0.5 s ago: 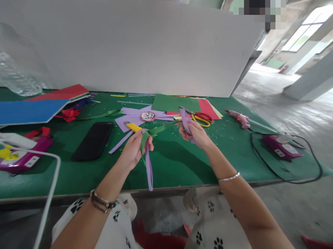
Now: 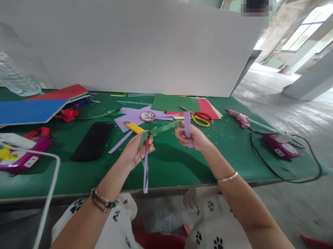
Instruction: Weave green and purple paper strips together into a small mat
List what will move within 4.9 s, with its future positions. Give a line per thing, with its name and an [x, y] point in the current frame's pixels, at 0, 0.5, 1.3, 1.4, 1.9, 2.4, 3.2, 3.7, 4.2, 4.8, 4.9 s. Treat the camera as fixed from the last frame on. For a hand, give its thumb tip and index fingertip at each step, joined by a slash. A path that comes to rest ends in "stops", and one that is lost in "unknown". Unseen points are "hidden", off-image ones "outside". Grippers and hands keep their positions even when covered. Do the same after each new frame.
folded green paper strip: [148, 134] [146, 135] [147, 143] [148, 144] [140, 158] [152, 155] [144, 141] [145, 142] [144, 144] [143, 152] [143, 153]
folded purple paper strip: [146, 170] [141, 173] [150, 165] [154, 161] [158, 163] [163, 166] [154, 170] [153, 165] stops
folded purple paper strip: [188, 128] [185, 127] [176, 129] [163, 134] [165, 139] [162, 140] [158, 132] [153, 136] [158, 140] [162, 140] [162, 140]
left hand: [150, 132]/[147, 140] [149, 130]/[145, 140] [149, 133]/[149, 134] [148, 134]/[151, 134] [159, 139]/[158, 140] [159, 137]/[157, 137] [156, 138]/[154, 137] [157, 139]/[154, 138] [160, 138]/[155, 139] [161, 136]/[158, 141] [161, 137]/[159, 140]
right hand: [179, 126]/[181, 135] [177, 127]/[174, 132] [170, 130]/[175, 136] [167, 137]/[170, 140] [163, 139]/[162, 137] [158, 142]/[160, 142] [165, 139]/[163, 134] [162, 141]/[163, 141] [157, 146]/[159, 133] [163, 139]/[161, 140] [164, 139]/[161, 140]

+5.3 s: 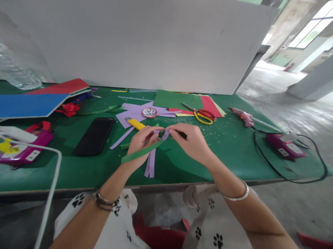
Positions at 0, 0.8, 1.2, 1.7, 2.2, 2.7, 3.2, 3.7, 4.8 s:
folded green paper strip: [145, 150] [144, 149] [148, 147] [156, 154] [169, 151] [156, 143] [166, 156] [175, 151] [180, 143]
folded purple paper strip: [151, 158] [148, 154] [152, 150] [163, 146] [162, 146] [164, 131] [166, 140] [162, 145] [163, 152]
folded purple paper strip: [165, 136] [165, 134] [168, 136] [169, 136] [168, 153] [171, 129] [169, 136] [169, 139] [172, 147]
left hand: [160, 134]/[164, 130] [159, 132]/[161, 126] [165, 128]/[165, 122] [167, 126]/[169, 121] [172, 127]/[165, 135] [169, 126]/[164, 138] [168, 130]/[168, 129] [167, 130]/[171, 125] [171, 130]/[169, 121]
right hand: [170, 131]/[162, 134] [169, 129]/[164, 126] [173, 129]/[165, 129] [175, 127]/[169, 128] [176, 126]/[168, 125] [175, 126]/[168, 126] [175, 126]/[168, 128] [175, 127]/[170, 122] [173, 130]/[167, 123]

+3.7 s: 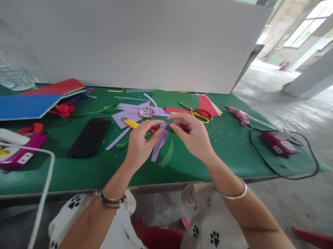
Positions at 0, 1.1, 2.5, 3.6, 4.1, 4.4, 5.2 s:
folded green paper strip: [170, 150] [175, 142] [174, 131] [170, 134] [168, 133] [169, 136] [170, 145]
folded purple paper strip: [158, 145] [158, 152] [162, 156] [162, 158] [159, 156] [157, 158] [157, 151]
folded purple paper strip: [164, 138] [167, 147] [169, 146] [168, 148] [168, 146] [168, 146] [165, 143]
left hand: [163, 129]/[166, 125] [165, 129]/[164, 121] [166, 134]/[169, 131] [164, 135]/[170, 133] [163, 132]/[169, 129] [164, 133]/[168, 128] [160, 131]/[166, 131]
right hand: [170, 126]/[165, 121] [168, 130]/[162, 122] [172, 133]/[162, 128] [173, 134]/[171, 136] [171, 129]/[168, 131] [170, 132]/[168, 136] [174, 138]/[169, 133]

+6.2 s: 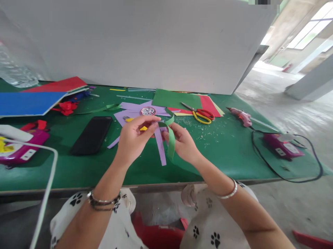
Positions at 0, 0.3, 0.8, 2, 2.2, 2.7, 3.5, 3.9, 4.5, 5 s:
folded green paper strip: [171, 137] [169, 135] [167, 134] [181, 130] [181, 130] [175, 133] [168, 149] [166, 141] stops
folded purple paper strip: [160, 145] [165, 146] [168, 148] [169, 143] [170, 143] [170, 144] [163, 154] [171, 166] stops
folded purple paper strip: [165, 131] [166, 138] [170, 142] [174, 138] [175, 140] [173, 140] [164, 150] [178, 162] stops
left hand: [159, 124]/[161, 120] [162, 125]/[163, 121] [161, 125]/[163, 121] [164, 129]/[163, 130] [165, 130]/[165, 131] [167, 135]/[164, 144] [156, 151]/[153, 157] [157, 152]/[153, 155] [155, 158]/[156, 154] [154, 159]/[153, 163]
right hand: [161, 135]/[158, 133] [162, 131]/[167, 139] [165, 128]/[169, 140] [167, 126]/[167, 131] [166, 128]/[169, 134] [168, 135]/[170, 140] [162, 148]/[157, 147] [169, 138]/[165, 140] [172, 136]/[168, 138] [183, 130]/[178, 130]

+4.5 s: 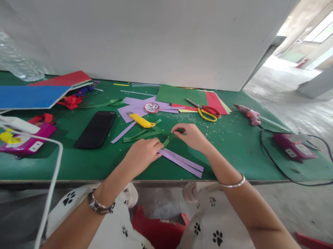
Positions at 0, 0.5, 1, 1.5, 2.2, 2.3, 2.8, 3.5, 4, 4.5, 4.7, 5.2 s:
folded purple paper strip: [123, 133] [123, 133] [123, 133] [123, 133] [120, 135] [120, 134] [120, 130] [156, 94] [181, 140] [177, 139] [185, 143] [182, 134]
left hand: [158, 154]/[159, 151] [157, 155]/[156, 159] [158, 153]/[160, 152] [158, 154]/[160, 153] [158, 154]/[161, 153] [158, 154]/[160, 153] [160, 153]/[159, 153] [162, 155]/[159, 156] [169, 138]/[166, 128] [173, 138]/[170, 142] [175, 139]/[174, 142] [187, 151]/[186, 126]
right hand: [176, 133]/[171, 134] [187, 127]/[182, 126] [139, 130]/[136, 135] [127, 131]/[124, 131] [127, 132]/[120, 131] [127, 130]/[122, 131] [129, 126]/[126, 129] [159, 104]/[158, 103] [175, 135]/[175, 139] [175, 146]/[175, 137] [179, 141]/[179, 138] [203, 115]/[198, 126]

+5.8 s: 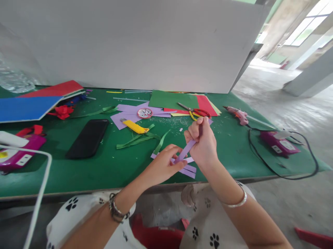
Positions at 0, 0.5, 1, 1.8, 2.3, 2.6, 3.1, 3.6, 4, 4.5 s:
folded purple paper strip: [185, 151] [185, 146] [166, 154] [183, 133] [181, 134] [186, 131] [191, 130] [182, 136] stops
left hand: [186, 161]/[186, 159] [175, 149]/[176, 158] [176, 154]/[171, 163] [162, 147]/[160, 140] [161, 146]/[161, 143] [161, 145]/[160, 147] [160, 144]/[161, 145] [158, 143]/[160, 141] [158, 144]/[160, 145] [159, 143]/[159, 145]
right hand: [208, 110]/[199, 124] [203, 120]/[200, 115] [174, 158]/[177, 161] [183, 132]/[186, 144] [180, 131]/[182, 144] [184, 128]/[185, 139] [188, 129]/[189, 136] [184, 140]/[179, 145] [183, 136]/[177, 140] [186, 136]/[178, 140]

